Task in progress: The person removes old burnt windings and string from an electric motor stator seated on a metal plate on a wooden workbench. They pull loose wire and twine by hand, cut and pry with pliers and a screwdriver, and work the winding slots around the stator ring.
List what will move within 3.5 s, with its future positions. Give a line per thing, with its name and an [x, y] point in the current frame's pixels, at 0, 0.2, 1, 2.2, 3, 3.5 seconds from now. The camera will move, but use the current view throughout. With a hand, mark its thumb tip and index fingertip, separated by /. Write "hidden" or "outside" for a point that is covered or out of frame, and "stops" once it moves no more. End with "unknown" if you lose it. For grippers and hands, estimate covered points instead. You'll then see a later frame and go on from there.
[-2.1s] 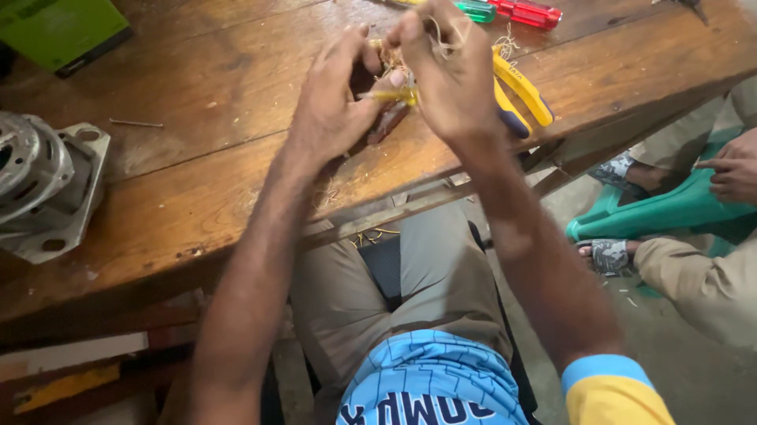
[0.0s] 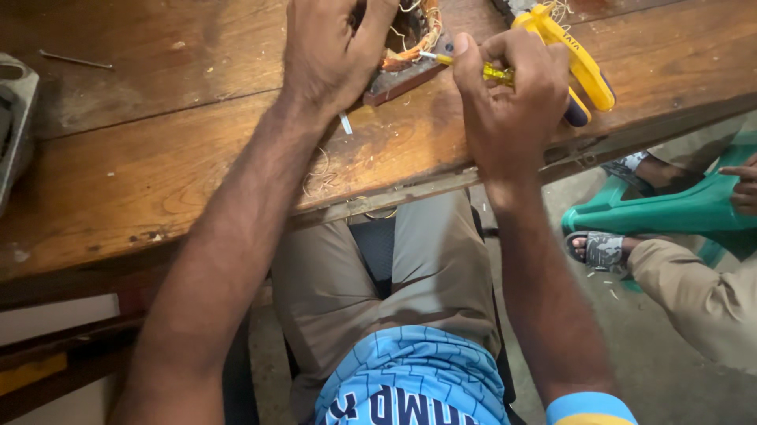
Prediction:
yellow-handled screwdriver: [475, 68] [472, 73] hidden [547, 66] [499, 56] [489, 47]
loose pale binding twine: [402, 26] [402, 26] outside [426, 34] [381, 5] outside
left hand: outside/[381, 1] outside/[379, 1] outside/[384, 22] outside/[377, 17] [365, 6]/[356, 17] outside
right hand: [464, 47]/[483, 71] [462, 51]/[478, 72] [440, 19]/outside [485, 38]/[516, 69] [475, 50]/[495, 50] [469, 47]/[488, 51]

